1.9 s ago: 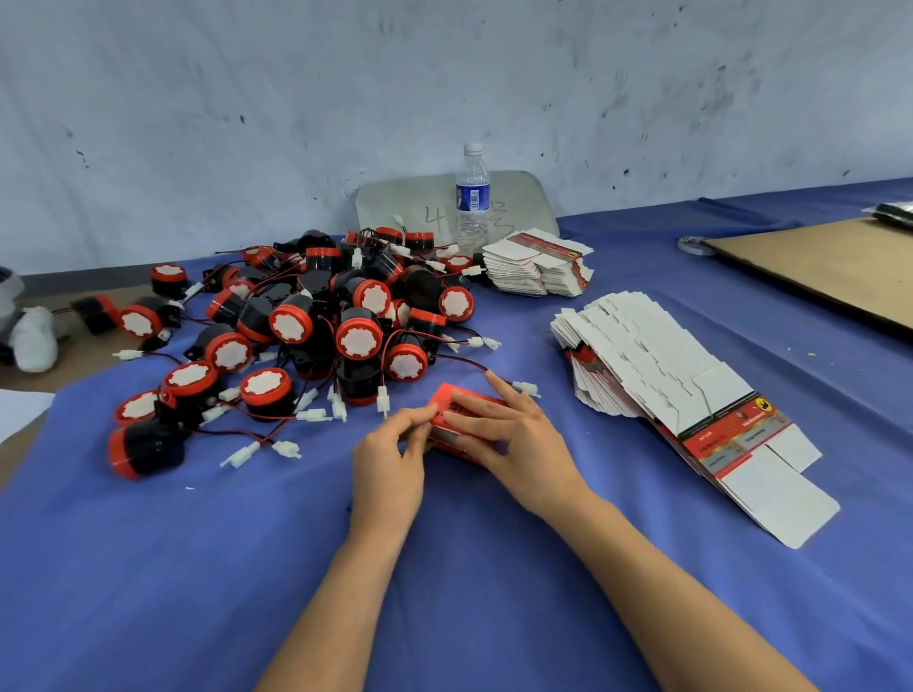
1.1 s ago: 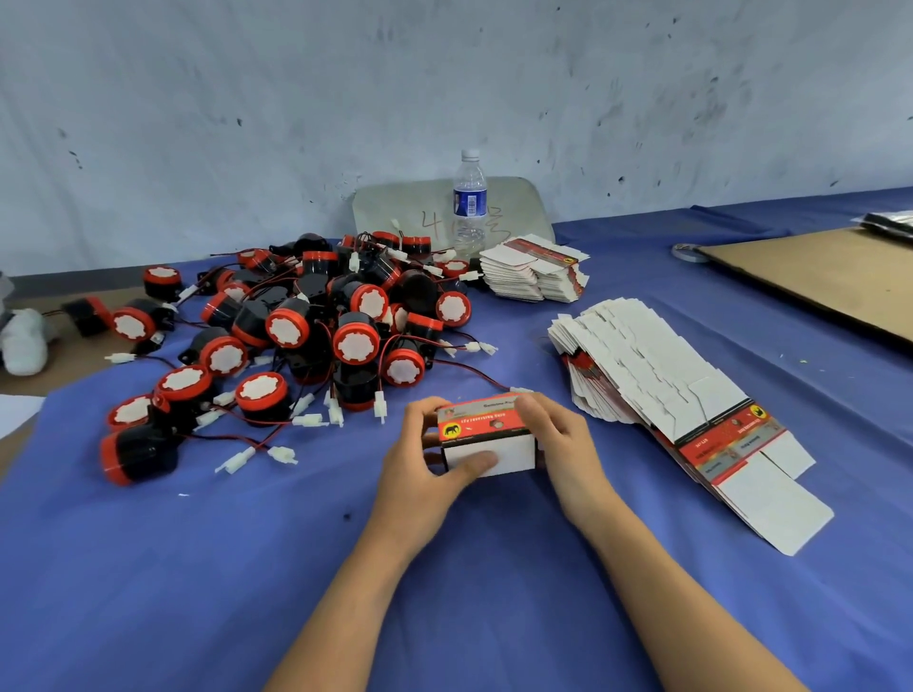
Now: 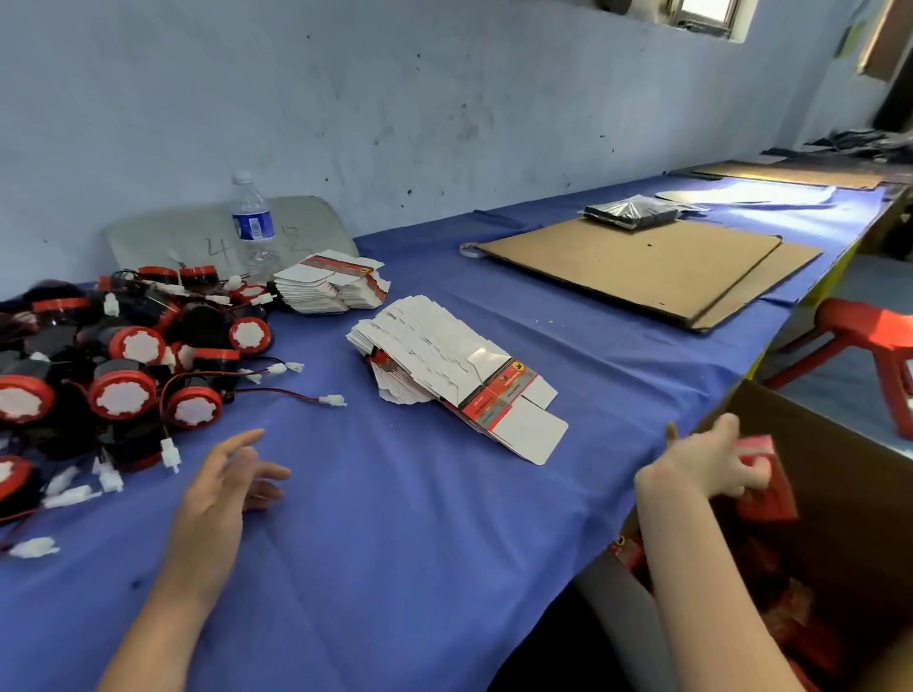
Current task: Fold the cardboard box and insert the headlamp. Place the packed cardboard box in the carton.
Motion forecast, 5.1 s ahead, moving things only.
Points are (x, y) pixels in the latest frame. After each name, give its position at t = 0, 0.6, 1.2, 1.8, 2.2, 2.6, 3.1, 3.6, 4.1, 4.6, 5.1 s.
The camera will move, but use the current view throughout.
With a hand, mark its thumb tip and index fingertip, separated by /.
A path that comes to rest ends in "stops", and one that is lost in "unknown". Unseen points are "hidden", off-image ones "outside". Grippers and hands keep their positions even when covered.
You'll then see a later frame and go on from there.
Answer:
red and white cardboard box: (502, 399) (495, 399) (515, 275) (261, 458) (268, 450) (256, 446) (232, 447) (274, 434) (253, 452) (264, 467) (248, 465)
left hand: (247, 450)/(269, 430) (243, 447)/(272, 431) (240, 442)/(266, 426) (209, 442)/(176, 402) (209, 436)/(193, 396) (225, 422)/(150, 387) (173, 437)/(162, 416) (288, 427)/(317, 442) (210, 417)/(199, 392) (218, 439)/(212, 403) (187, 434)/(181, 374)
right hand: (730, 419)/(750, 451) (467, 430)/(475, 350) (528, 291)/(517, 285) (273, 427)/(258, 417) (286, 427)/(268, 410) (276, 447)/(248, 418) (218, 463)/(222, 394) (279, 396)/(324, 328) (268, 399)/(273, 356) (291, 415)/(274, 358) (254, 411)/(259, 432)

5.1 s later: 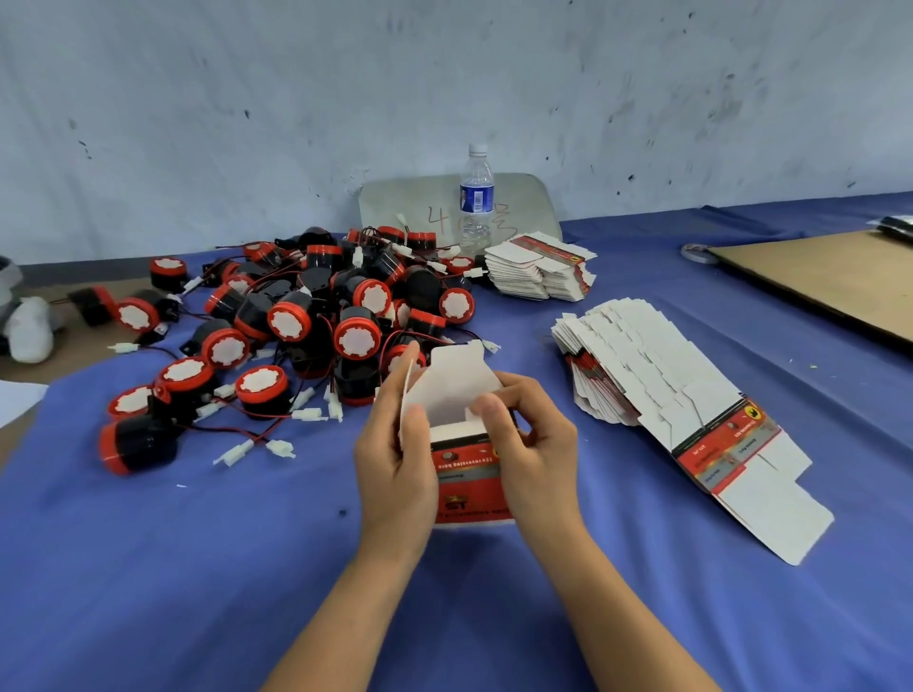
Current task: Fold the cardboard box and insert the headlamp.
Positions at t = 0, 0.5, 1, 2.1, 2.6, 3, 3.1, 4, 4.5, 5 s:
red and white cardboard box: (459, 445) (473, 446) (462, 451) (463, 413) (460, 414) (471, 432) (473, 432) (483, 401) (448, 426) (528, 375)
red and black wired headlamp: (138, 444) (138, 444) (138, 444) (138, 444) (138, 444) (138, 444) (138, 444) (138, 444) (150, 477) (355, 464)
left hand: (417, 399)/(424, 340) (443, 401)/(464, 416) (431, 389)/(438, 395) (482, 455)/(430, 361) (494, 456)/(435, 353) (495, 471)/(450, 361) (498, 472)/(450, 363) (270, 449)/(259, 450) (263, 374)/(233, 364) (546, 482)/(544, 431)
right hand: (479, 395)/(474, 415) (509, 380)/(476, 415) (475, 400)/(454, 420) (464, 411)/(477, 361) (488, 406)/(482, 359) (474, 454)/(476, 346) (477, 452)/(475, 350) (455, 439)/(434, 411) (471, 416)/(457, 387) (508, 402)/(490, 408)

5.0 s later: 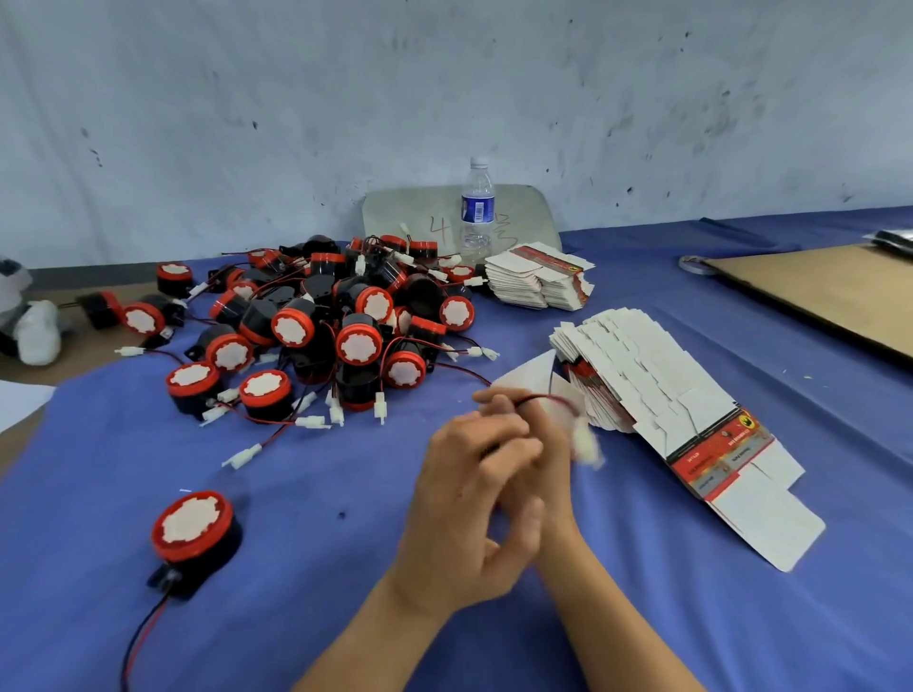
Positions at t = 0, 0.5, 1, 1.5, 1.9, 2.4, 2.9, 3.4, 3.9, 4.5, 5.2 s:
red and white cardboard box: (525, 382) (504, 400) (499, 400) (503, 471) (485, 385) (455, 433) (461, 420) (462, 418) (456, 419) (446, 412) (453, 406)
red and black wired headlamp: (359, 465) (530, 457) (472, 475) (477, 432) (455, 425) (470, 420) (463, 441) (458, 444) (438, 427) (440, 431) (440, 423)
left hand: (540, 485)/(539, 435) (555, 502)/(513, 393) (519, 486)/(486, 399) (503, 457)/(473, 406) (479, 458)/(468, 422) (508, 465)/(452, 412) (495, 462)/(455, 412) (470, 438)/(471, 428) (432, 461)/(447, 446) (470, 457)/(462, 396) (478, 470)/(462, 399)
right hand: (505, 409)/(487, 413) (566, 377)/(548, 380) (503, 394)/(484, 391) (522, 409)/(502, 386) (429, 453)/(458, 386) (462, 425)/(477, 369) (459, 437)/(460, 442) (495, 406)/(466, 425) (507, 394)/(519, 375) (493, 409)/(483, 399) (491, 418)/(500, 427)

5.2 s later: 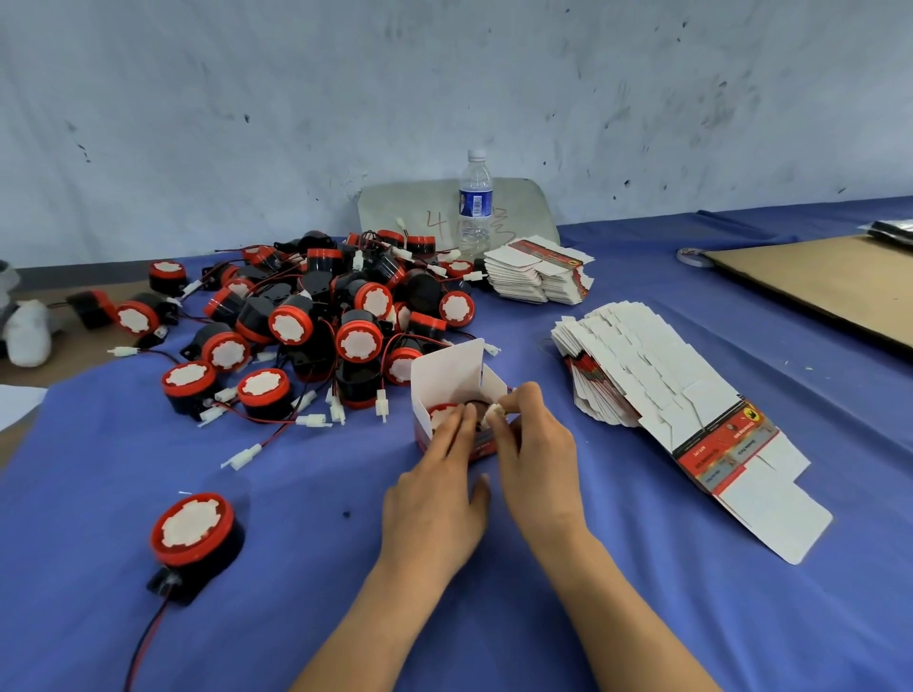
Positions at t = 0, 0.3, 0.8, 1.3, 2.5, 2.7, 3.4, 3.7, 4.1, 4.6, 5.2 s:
red and white cardboard box: (456, 402) (456, 401) (455, 403) (452, 401) (452, 417) (494, 428) (496, 440) (487, 439) (465, 433) (462, 432) (474, 433)
left hand: (483, 467)/(465, 395) (484, 467)/(460, 396) (489, 471)/(476, 403) (459, 450)/(458, 390) (453, 460)/(465, 427) (520, 470)/(505, 436) (524, 478)/(517, 428) (509, 469)/(504, 433) (492, 461)/(442, 414) (492, 465)/(448, 402) (437, 443)/(448, 426)
right hand: (496, 414)/(505, 423) (508, 409)/(513, 419) (497, 424)/(491, 423) (475, 422)/(460, 399) (503, 411)/(518, 415) (532, 385)/(537, 362) (499, 390)/(492, 386) (496, 406)/(485, 393) (468, 435)/(461, 416) (462, 432)/(459, 426) (471, 469)/(454, 429)

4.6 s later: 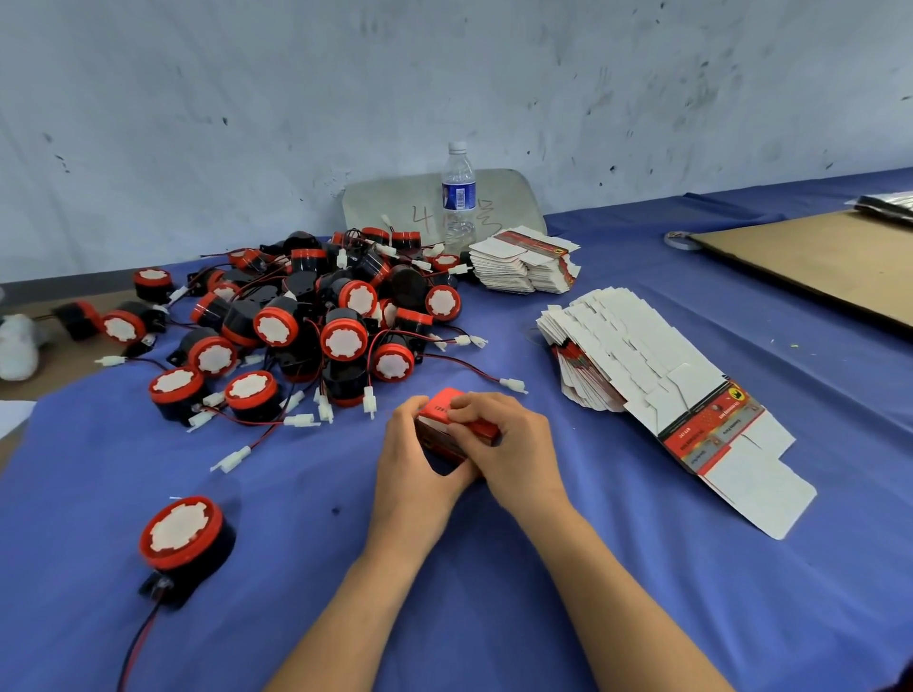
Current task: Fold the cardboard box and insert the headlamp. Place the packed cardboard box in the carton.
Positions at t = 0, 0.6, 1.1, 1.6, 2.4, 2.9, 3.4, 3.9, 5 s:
red and white cardboard box: (449, 425) (462, 426) (666, 428) outside hidden hidden hidden hidden hidden
red and white cardboard box: (715, 429) (715, 429) (715, 429) (715, 429) (756, 344) (460, 407) (454, 446) (467, 409) (460, 434)
left hand: (480, 456)/(434, 396) (425, 437)/(435, 420) (407, 432)/(423, 415) (417, 441)/(439, 436) (421, 440)/(446, 436) (420, 409)/(409, 360) (487, 436)/(429, 359) (472, 422)/(392, 338) (428, 402)/(441, 376)
right hand: (449, 425)/(445, 419) (460, 461)/(441, 422) (694, 438)/(702, 433) (894, 464)/outside (782, 370)/(760, 369) (498, 372)/(488, 355) (438, 418)/(425, 368) (521, 360)/(498, 334) (481, 388)/(464, 405)

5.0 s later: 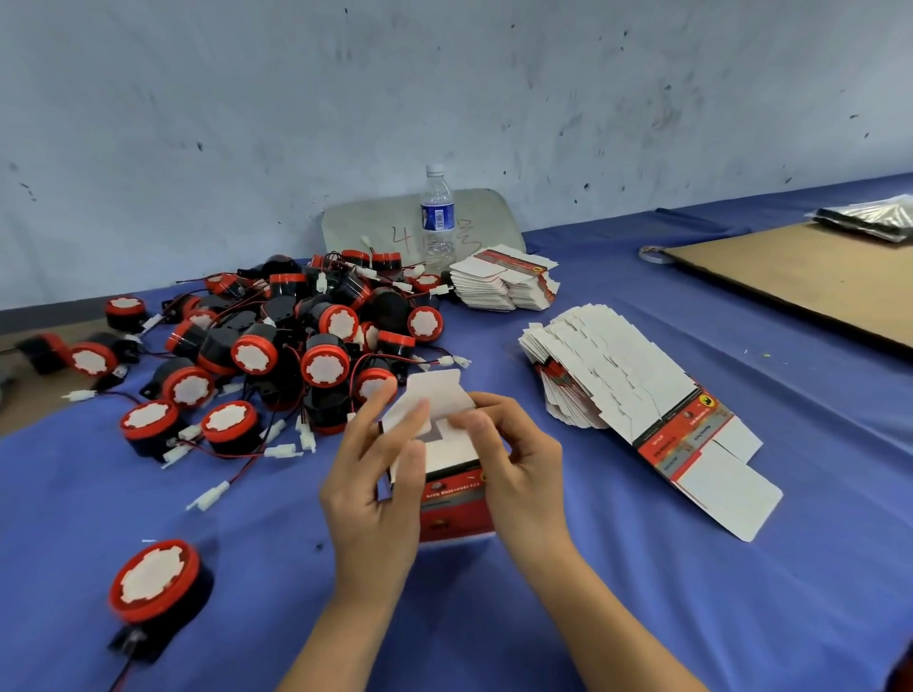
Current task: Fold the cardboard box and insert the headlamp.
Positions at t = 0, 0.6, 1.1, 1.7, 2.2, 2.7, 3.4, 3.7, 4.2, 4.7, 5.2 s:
red and white cardboard box: (445, 464) (454, 475) (466, 454) (442, 437) (450, 443) (441, 437) (429, 433) (429, 443) (433, 441) (431, 472) (431, 472)
red and black wired headlamp: (161, 586) (161, 586) (161, 586) (161, 586) (161, 586) (161, 586) (161, 586) (230, 609) (272, 440) (359, 432) (393, 441)
left hand: (411, 431)/(424, 404) (428, 435)/(435, 446) (473, 446)/(396, 382) (470, 485)/(398, 385) (478, 470)/(419, 391) (470, 490)/(404, 382) (254, 553)/(257, 476) (301, 560)/(279, 465) (315, 386)/(300, 381) (416, 437)/(355, 382) (448, 447)/(395, 389)
right hand: (465, 414)/(448, 431) (454, 423)/(463, 441) (481, 418)/(497, 354) (447, 432)/(457, 369) (449, 437)/(451, 386) (467, 416)/(456, 398) (429, 505)/(411, 445) (457, 525)/(446, 508) (438, 499)/(415, 472) (450, 433)/(433, 425) (434, 437)/(440, 417)

